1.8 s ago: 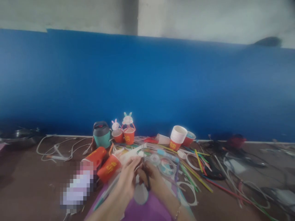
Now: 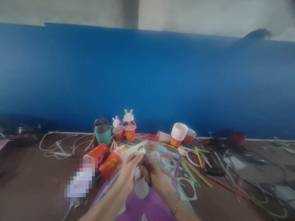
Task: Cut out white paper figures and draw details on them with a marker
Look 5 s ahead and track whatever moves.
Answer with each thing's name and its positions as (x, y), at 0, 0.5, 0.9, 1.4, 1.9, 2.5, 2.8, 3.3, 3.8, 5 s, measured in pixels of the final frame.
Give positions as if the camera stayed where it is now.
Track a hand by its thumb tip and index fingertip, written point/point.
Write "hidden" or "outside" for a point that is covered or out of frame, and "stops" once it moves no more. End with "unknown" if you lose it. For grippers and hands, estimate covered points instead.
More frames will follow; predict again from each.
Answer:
left hand: (144, 154)/(141, 159) (144, 154)/(141, 159) (145, 154)/(141, 159) (142, 152)/(141, 157) (141, 152)/(140, 156) (142, 153)/(139, 156) (142, 154)/(138, 159) (141, 154)/(137, 157) (136, 150)/(138, 150) (140, 153)/(138, 156)

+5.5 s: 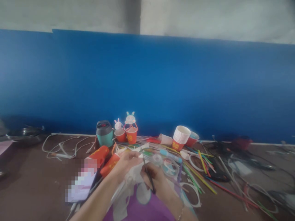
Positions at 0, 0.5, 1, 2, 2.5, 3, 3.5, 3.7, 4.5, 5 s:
small white paper figure: (141, 158) (140, 159) (140, 159) (140, 160) (140, 161) (138, 163) stops
left hand: (143, 159)/(139, 162) (139, 153)/(141, 151) (138, 152)/(140, 150) (143, 158)/(137, 161) (143, 158)/(140, 159) (142, 160)/(138, 162) (139, 157)/(137, 159) (142, 158)/(139, 160) (141, 158)/(137, 160) (141, 159)/(136, 160)

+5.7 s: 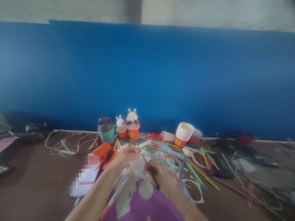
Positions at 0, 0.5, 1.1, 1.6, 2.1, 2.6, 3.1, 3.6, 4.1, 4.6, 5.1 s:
black-handled scissors: (147, 165) (154, 163) (157, 158) (150, 166) (149, 166) (150, 166) (150, 166) (150, 165) (150, 164) (155, 159) (156, 157)
small white paper figure: (139, 161) (143, 159) (150, 159) (146, 157) (146, 157) (146, 158) (145, 159) (145, 160) (144, 160) (149, 160) (151, 159)
left hand: (142, 155)/(138, 156) (142, 152)/(139, 155) (151, 157)/(148, 161) (147, 153)/(144, 160) (147, 154)/(144, 162) (147, 154)/(145, 162) (147, 153)/(145, 158) (146, 152)/(145, 156) (145, 151)/(144, 156) (150, 161)/(148, 163) (151, 158)/(149, 162)
right hand: (144, 172)/(146, 175) (146, 163)/(149, 168) (150, 159)/(152, 164) (139, 169)/(145, 172) (141, 168)/(145, 171) (141, 167)/(146, 173) (143, 166)/(148, 172) (143, 165)/(148, 171) (143, 168)/(150, 175) (150, 160)/(151, 165) (149, 160)/(152, 165)

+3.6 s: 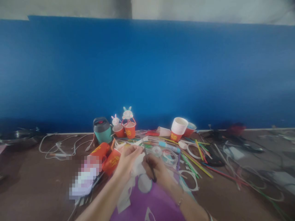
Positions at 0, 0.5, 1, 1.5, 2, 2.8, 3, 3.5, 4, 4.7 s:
black-handled scissors: (147, 160) (147, 159) (151, 154) (152, 152) (148, 159) (147, 160) (149, 157) (155, 153) (154, 152) (149, 159)
small white paper figure: (142, 156) (141, 156) (146, 156) (147, 155) (143, 155) (143, 155) (144, 155) (148, 155) (148, 153) (143, 154)
left hand: (142, 148)/(142, 152) (142, 148)/(141, 152) (147, 156)/(145, 158) (148, 153)/(146, 157) (145, 149)/(143, 155) (144, 150)/(141, 153) (144, 151)/(142, 154) (148, 155)/(146, 158) (147, 152)/(145, 155) (143, 147)/(142, 152)
right hand: (140, 161)/(146, 166) (140, 164)/(148, 169) (146, 156)/(148, 160) (146, 155)/(149, 160) (140, 163)/(143, 163) (139, 164)/(146, 167) (142, 160)/(147, 165) (148, 153)/(150, 159) (149, 154)/(149, 157) (141, 162)/(144, 163)

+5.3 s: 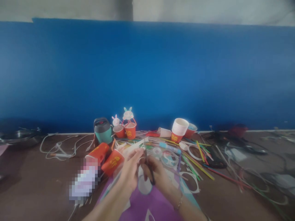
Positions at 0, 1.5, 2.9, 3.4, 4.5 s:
black-handled scissors: (147, 161) (146, 162) (149, 160) (156, 154) (149, 161)
small white paper figure: (143, 155) (143, 155) (143, 156) (149, 156) (143, 157)
left hand: (144, 149)/(142, 154) (144, 151)/(142, 154) (142, 148)/(142, 152) (150, 155)/(148, 159) (145, 151)/(142, 155)
right hand: (139, 165)/(143, 167) (138, 166)/(144, 169) (141, 162)/(146, 166) (149, 154)/(150, 161) (141, 165)/(144, 166)

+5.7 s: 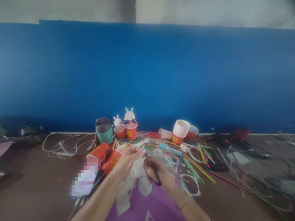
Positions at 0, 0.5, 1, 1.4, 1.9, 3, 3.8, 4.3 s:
black-handled scissors: (150, 163) (149, 164) (148, 165) (154, 154) (154, 154) (152, 159) (150, 163) (150, 163)
small white paper figure: (142, 158) (142, 159) (139, 162) (148, 156) (149, 156) (146, 154) stops
left hand: (144, 152)/(142, 154) (143, 154)/(140, 155) (141, 156)/(139, 158) (148, 157)/(145, 159) (149, 156)/(147, 160) (146, 151)/(144, 155) stops
right hand: (142, 167)/(146, 170) (143, 168)/(147, 172) (145, 169)/(148, 175) (148, 157)/(149, 159) (148, 157)/(150, 162) (144, 161)/(147, 161) (142, 166)/(144, 165) (142, 165)/(146, 168)

